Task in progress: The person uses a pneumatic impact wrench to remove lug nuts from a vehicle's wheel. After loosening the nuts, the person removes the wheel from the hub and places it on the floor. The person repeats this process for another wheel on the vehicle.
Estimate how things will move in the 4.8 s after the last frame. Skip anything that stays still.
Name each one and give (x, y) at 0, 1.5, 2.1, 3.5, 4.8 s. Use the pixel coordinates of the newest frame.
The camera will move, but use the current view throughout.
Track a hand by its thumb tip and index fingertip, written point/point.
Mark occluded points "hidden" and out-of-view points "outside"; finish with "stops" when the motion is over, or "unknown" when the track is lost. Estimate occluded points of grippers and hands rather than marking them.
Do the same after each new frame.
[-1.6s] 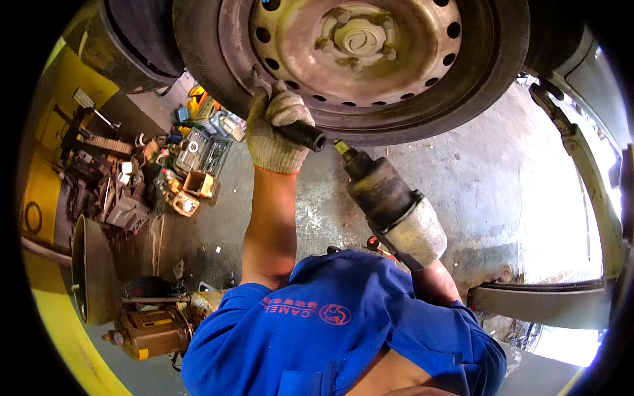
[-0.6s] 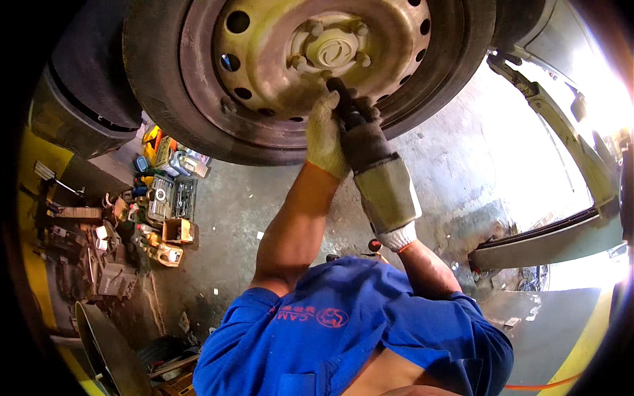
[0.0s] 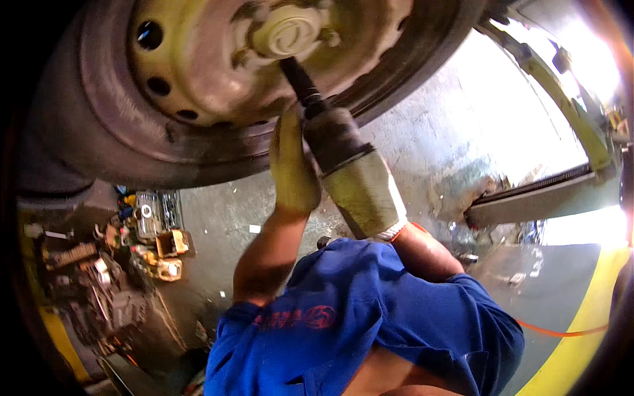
pneumatic impact wrench: (354, 176) (362, 166) (417, 175) (418, 140) (421, 144)
black impact socket: (299, 80) (312, 76) (332, 121) (341, 43) (343, 52)
orange air hose: (550, 332) (337, 249) (388, 271) (375, 229) (400, 241)
left hand: (291, 114)/(325, 110) (331, 191)/(325, 131) (329, 93)/(335, 93) (353, 40)/(360, 43) (339, 34)/(342, 31)
right hand: (344, 188)/(339, 174) (333, 200)/(337, 164) (399, 221)/(398, 186) (380, 178)/(381, 162) (397, 178)/(400, 157)

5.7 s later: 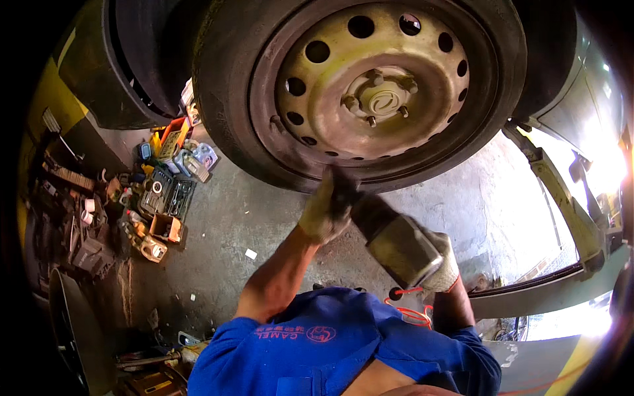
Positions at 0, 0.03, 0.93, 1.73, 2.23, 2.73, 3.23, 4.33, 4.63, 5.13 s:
pneumatic impact wrench: (396, 241) (402, 237) (391, 201) (379, 195) (377, 194) (376, 262) (382, 258) (428, 181) (440, 176) (431, 173)
black impact socket: (342, 186) (345, 166) (361, 109) (361, 112) (352, 114) (326, 239) (336, 223) (413, 90) (417, 89) (420, 90)
orange air hose: (408, 309) (407, 308) (342, 274) (367, 281) (376, 289) (433, 327) (487, 328) (399, 263) (392, 274) (415, 281)
left hand: (332, 177)/(346, 186) (337, 165)/(353, 173) (365, 108)/(370, 117) (352, 104)/(366, 107) (351, 103)/(363, 106) (313, 223)/(322, 233) (324, 211)/(335, 222) (407, 93)/(424, 98) (410, 91)/(428, 100) (410, 88)/(426, 100)
right hand: (395, 265)/(400, 222) (397, 258)/(402, 219) (363, 227)/(367, 217) (355, 221)/(368, 191) (368, 231)/(376, 191) (380, 289)/(376, 260) (390, 278)/(391, 237) (412, 200)/(421, 175) (403, 196)/(416, 173) (419, 191)/(432, 161)

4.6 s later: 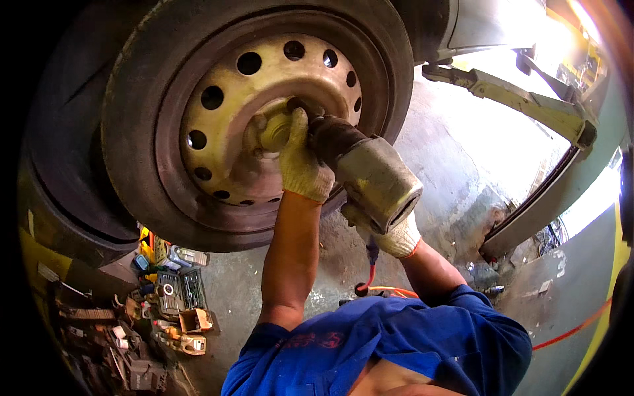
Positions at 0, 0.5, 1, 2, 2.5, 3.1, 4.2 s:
pneumatic impact wrench: (367, 171) (356, 174) (365, 173) (372, 261) (370, 193) (355, 185) (354, 185)
black impact socket: (300, 108) (301, 109) (304, 113) (316, 270) (281, 132) stops
orange air hose: (371, 280) (398, 275) (374, 283) (441, 294) (385, 278) (327, 290) (346, 289)
left hand: (295, 115)/(316, 111) (292, 113)/(312, 113) (294, 108)/(311, 107) (301, 258)/(322, 266) (278, 138)/(298, 136) (273, 120)/(280, 114) (263, 117)/(274, 114)
right hand: (345, 208)/(345, 181) (355, 196)/(352, 162) (348, 212)/(345, 185) (391, 279)/(373, 259) (363, 235)/(365, 194) (341, 229)/(339, 203) (346, 224)/(343, 202)

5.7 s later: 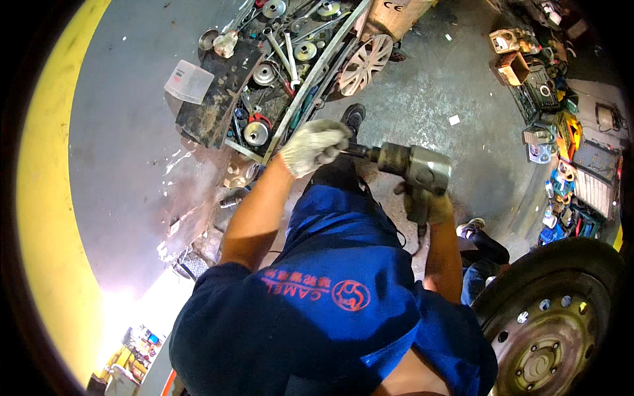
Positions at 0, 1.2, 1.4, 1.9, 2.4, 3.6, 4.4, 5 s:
pneumatic impact wrench: (414, 168) (373, 225) (371, 204) (375, 180) (378, 201) (430, 171) (536, 163) (586, 161)
black impact socket: (355, 150) (314, 199) (326, 182) (347, 164) (339, 183) (388, 131) hidden hidden
orange air hose: hidden (371, 192) (361, 183) (343, 164) (326, 184) (418, 252) (550, 189) (588, 161)
left hand: (340, 135)/(345, 135) (321, 128)/(314, 129) (317, 117)/(311, 116) (298, 101)/(297, 98) (332, 126)/(328, 124) (386, 148)/(390, 138) (529, 150)/(524, 133) (586, 146)/(583, 152)
right hand: (423, 185)/(404, 181) (364, 213)/(367, 208) (359, 201)/(364, 195) (365, 181)/(369, 173) (371, 201)/(372, 197) (422, 197)/(415, 187) (531, 171)/(536, 162) (586, 155)/(582, 159)

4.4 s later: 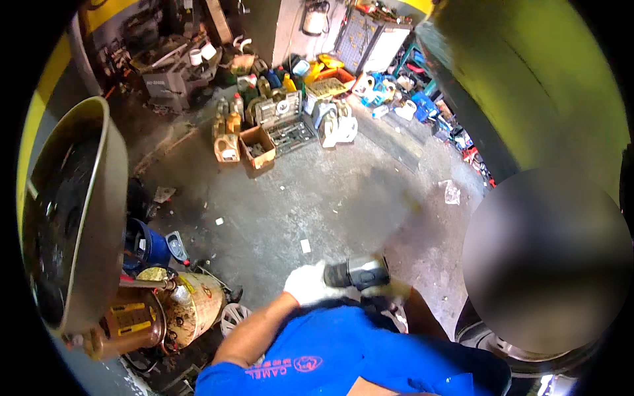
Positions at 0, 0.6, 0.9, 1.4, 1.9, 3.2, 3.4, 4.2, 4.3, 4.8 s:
pneumatic impact wrench: (359, 275) (350, 134) (366, 105) (403, 77) (440, 76) (512, 109) (515, 116) (525, 121) stops
orange air hose: (392, 288) (358, 167) (364, 113) (408, 80) (443, 71) hidden hidden (524, 134) stops
left hand: (346, 295)/(324, 271) (332, 135)/(337, 128) (349, 105)/(355, 105) (394, 74)/(394, 76) (434, 72)/(435, 75) (528, 113)/(524, 108) (531, 120)/(527, 115) (534, 124)/(532, 121) stops
right hand: (368, 295)/(359, 281) (345, 143)/(348, 141) (358, 105)/(361, 108) (402, 77)/(401, 80) (438, 74)/(439, 77) (509, 117)/(510, 123) (512, 124)/(512, 129) (522, 130)/(523, 127) stops

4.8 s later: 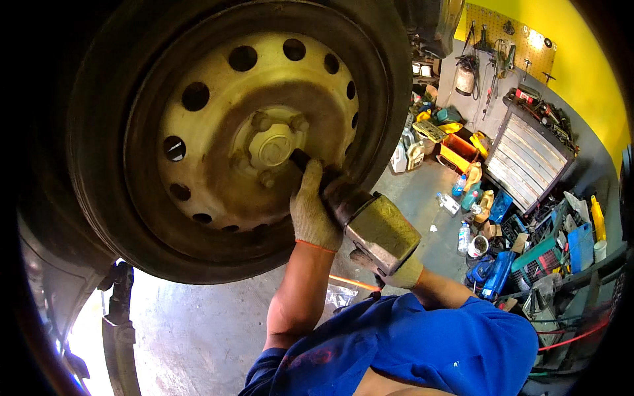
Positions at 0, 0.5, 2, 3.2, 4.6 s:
pneumatic impact wrench: (369, 220) (367, 221) (372, 303) (364, 243) (347, 240)
black impact socket: (302, 159) (302, 160) (319, 315) (281, 183) (267, 185)
orange air hose: (352, 283) (346, 294) (365, 253) (329, 310) (332, 317)
left hand: (314, 161)/(330, 169) (311, 163)/(326, 164) (306, 294)/(325, 293) (279, 195)/(289, 186) (273, 191)/(285, 181)
right hand: (353, 266)/(350, 241) (352, 261)/(349, 238) (394, 307)/(367, 288) (356, 277)/(350, 258) (335, 270)/(338, 253)

